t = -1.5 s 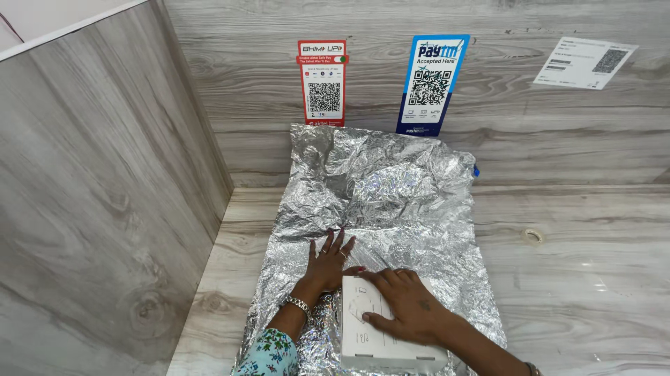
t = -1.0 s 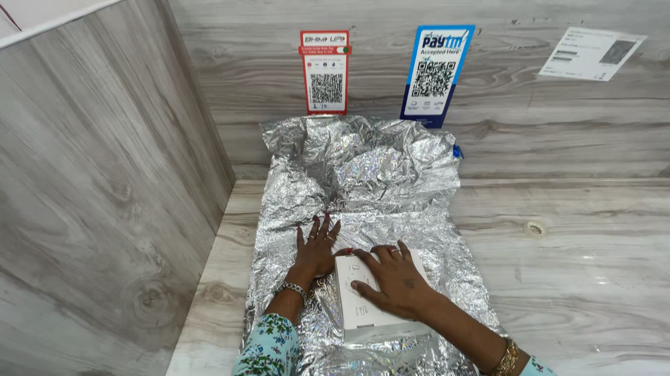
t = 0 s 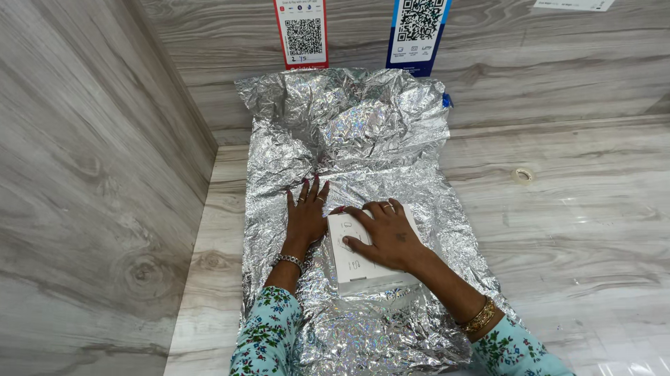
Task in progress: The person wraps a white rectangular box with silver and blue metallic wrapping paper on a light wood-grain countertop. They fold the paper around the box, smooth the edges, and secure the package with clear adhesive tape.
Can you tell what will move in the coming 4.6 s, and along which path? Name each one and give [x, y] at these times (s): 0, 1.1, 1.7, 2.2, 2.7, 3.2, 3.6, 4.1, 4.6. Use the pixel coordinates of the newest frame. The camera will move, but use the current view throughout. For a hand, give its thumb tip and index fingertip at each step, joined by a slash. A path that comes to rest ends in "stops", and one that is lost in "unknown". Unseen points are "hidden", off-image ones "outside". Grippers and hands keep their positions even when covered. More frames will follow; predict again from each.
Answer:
white cardboard box: [373, 251] [374, 251] [361, 232] [364, 229] [364, 229] [377, 212] [373, 221] [377, 269] [378, 281]
silver and blue metallic wrapping paper: [354, 201] [355, 200] [350, 192] [352, 195] [356, 189] [356, 187] [352, 191] [362, 216] [364, 221]
left hand: [341, 209]/[326, 181] [384, 370]/[382, 341] [413, 344]/[411, 323] [382, 326]/[382, 311] [309, 257]/[306, 245] [384, 247]/[362, 199] [385, 248]/[358, 209] [352, 258]/[348, 229] [366, 337]/[368, 248]
right hand: [346, 241]/[346, 208] [364, 285]/[357, 224] [350, 273]/[346, 216] [407, 330]/[386, 294] [451, 250]/[444, 232] [414, 225]/[411, 211] [391, 263]/[390, 234] [406, 326]/[396, 307] [417, 351]/[407, 338]

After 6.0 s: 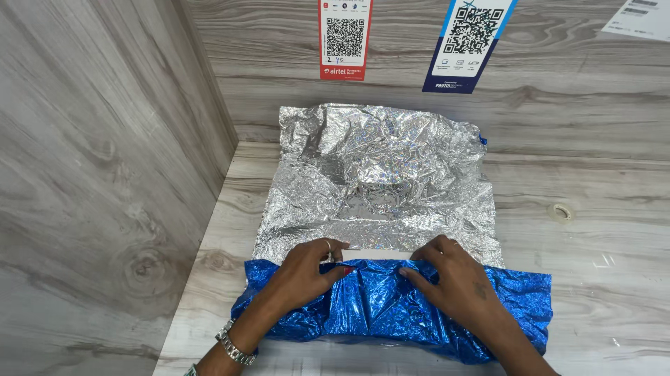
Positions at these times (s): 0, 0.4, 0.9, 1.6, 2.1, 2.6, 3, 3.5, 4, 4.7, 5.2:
silver and blue metallic wrapping paper: [383, 230] [379, 239] [377, 251] [377, 254] [372, 259] [375, 257] [366, 252] [365, 251] [370, 259] stops
left hand: [349, 271]/[338, 261] [346, 280]/[338, 275] [345, 284]/[340, 280] [328, 269]/[322, 266] [387, 344]/[374, 292] [395, 344]/[378, 275] [391, 344]/[371, 277] [352, 324]/[349, 272] [284, 270]/[281, 242] [339, 281]/[337, 280] [367, 356]/[364, 286]
right hand: [405, 273]/[416, 260] [412, 277]/[420, 267] [412, 285]/[420, 276] [411, 276]/[426, 274] [409, 281]/[423, 277] [463, 256]/[480, 259] [436, 289]/[446, 273] [370, 330]/[375, 284] [370, 327]/[376, 281] [368, 326]/[379, 279] [369, 323]/[380, 275]

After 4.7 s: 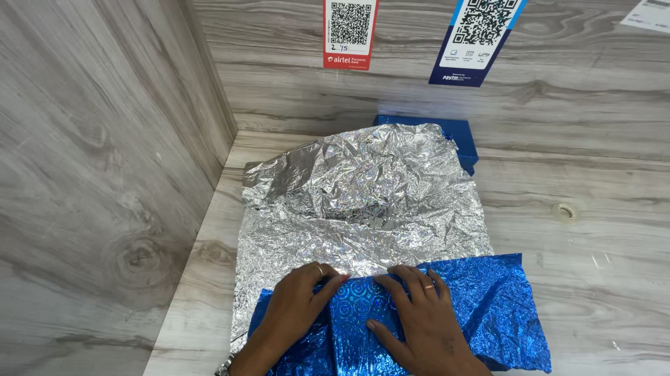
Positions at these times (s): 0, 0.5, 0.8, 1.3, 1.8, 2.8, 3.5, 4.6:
silver and blue metallic wrapping paper: [372, 255] [374, 253] [376, 255] [378, 275] [374, 279] [372, 272] [379, 266] [378, 280]
left hand: [341, 277]/[339, 276] [368, 355]/[366, 283] outside/[368, 276] [355, 374]/[380, 297] [364, 370]/[354, 288] outside/[373, 290] [366, 361]/[363, 271] [359, 347]/[373, 302]
right hand: [371, 324]/[382, 276] [372, 322]/[384, 272] outside/[390, 291] outside/[391, 311] [419, 362]/[386, 286] [415, 328]/[386, 274] [411, 247]/[389, 261] [419, 262]/[409, 249]

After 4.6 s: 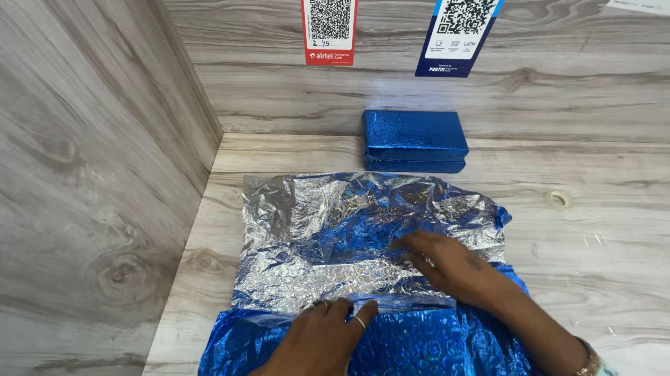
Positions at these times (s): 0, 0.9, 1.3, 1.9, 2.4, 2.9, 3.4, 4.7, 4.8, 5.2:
silver and blue metallic wrapping paper: [372, 282] [373, 271] [374, 273] [377, 271] [378, 261] [375, 266] [374, 258] [375, 275] stops
left hand: [355, 352]/[368, 305] [367, 370]/[365, 274] [363, 371]/[361, 278] [359, 301]/[358, 249] [353, 236]/[324, 218] [381, 194]/[384, 162] [384, 182]/[376, 183] [373, 212]/[368, 213] [376, 216]/[373, 217] [378, 228]/[372, 222]
right hand: [412, 261]/[401, 248] [410, 230]/[403, 210] [414, 368]/[401, 275] [387, 298]/[374, 238] [380, 238]/[385, 202] [351, 260]/[372, 219] [351, 258]/[369, 221] [397, 223]/[381, 208] [404, 226]/[391, 197] [390, 220]/[383, 222]

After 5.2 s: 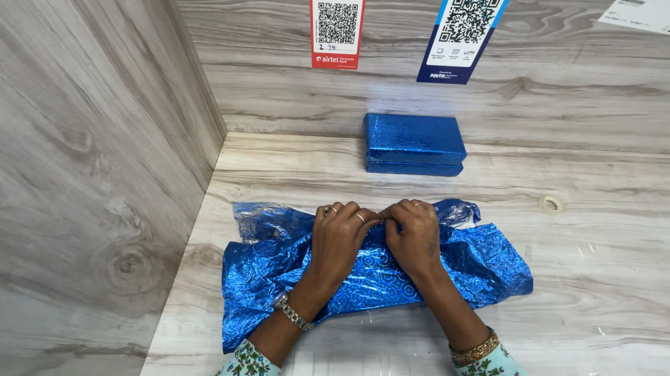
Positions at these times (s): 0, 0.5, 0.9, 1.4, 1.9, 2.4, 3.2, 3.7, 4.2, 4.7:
silver and blue metallic wrapping paper: [373, 267] [374, 267] [377, 261] [377, 261] [372, 258] [366, 251] [363, 247] [370, 241] [367, 248] [369, 258]
strip of clear adhesive tape: hidden hidden hidden [549, 215] [549, 215] [549, 215] [530, 253] [544, 247] [548, 246] [380, 225]
left hand: [377, 222]/[372, 216] [371, 250]/[364, 232] [385, 270]/[367, 220] [396, 304]/[362, 236] [401, 298]/[362, 234] [401, 290]/[358, 236] [398, 274]/[356, 226] [398, 280]/[361, 225] [396, 287]/[361, 231] [400, 301]/[365, 243]
right hand: [389, 216]/[383, 217] [381, 228]/[382, 233] [377, 230]/[380, 232] [413, 224]/[398, 211] [433, 222]/[419, 210] [458, 206]/[454, 187] [538, 269]/[542, 258] [547, 245]/[552, 246] [550, 246]/[556, 250] [390, 240]/[394, 234]

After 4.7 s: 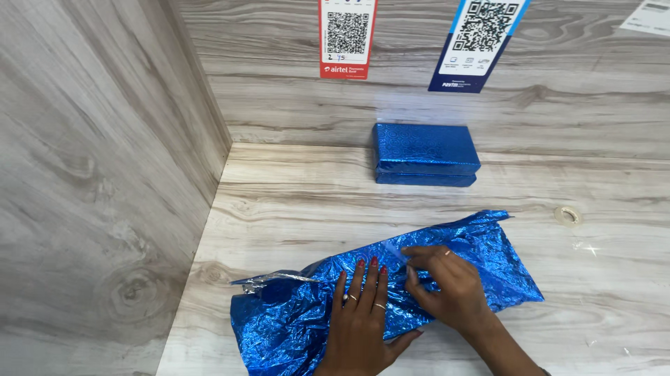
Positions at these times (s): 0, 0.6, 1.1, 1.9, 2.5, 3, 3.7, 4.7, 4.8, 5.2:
silver and blue metallic wrapping paper: [385, 288] [385, 290] [387, 292] [384, 292] [381, 291] [383, 286] [390, 293] [479, 291] stops
strip of clear adhesive tape: [397, 254] [388, 264] [390, 266] [389, 267] [389, 267] [389, 267] [390, 286] hidden hidden hidden
left hand: [419, 334]/[380, 270] [421, 335]/[381, 271] [421, 336]/[381, 270] [421, 334]/[395, 276] [422, 335]/[400, 283] [365, 330]/[368, 302] [363, 287]/[350, 262] [293, 298]/[244, 302] [306, 264]/[272, 256] [481, 348]/[436, 264]
right hand: [408, 270]/[412, 263] [395, 282]/[399, 273] [402, 287]/[403, 280] [429, 322]/[422, 308] [404, 280]/[382, 244] [489, 297]/[491, 278] [439, 323]/[442, 289] outside outside [597, 273]/[668, 179]

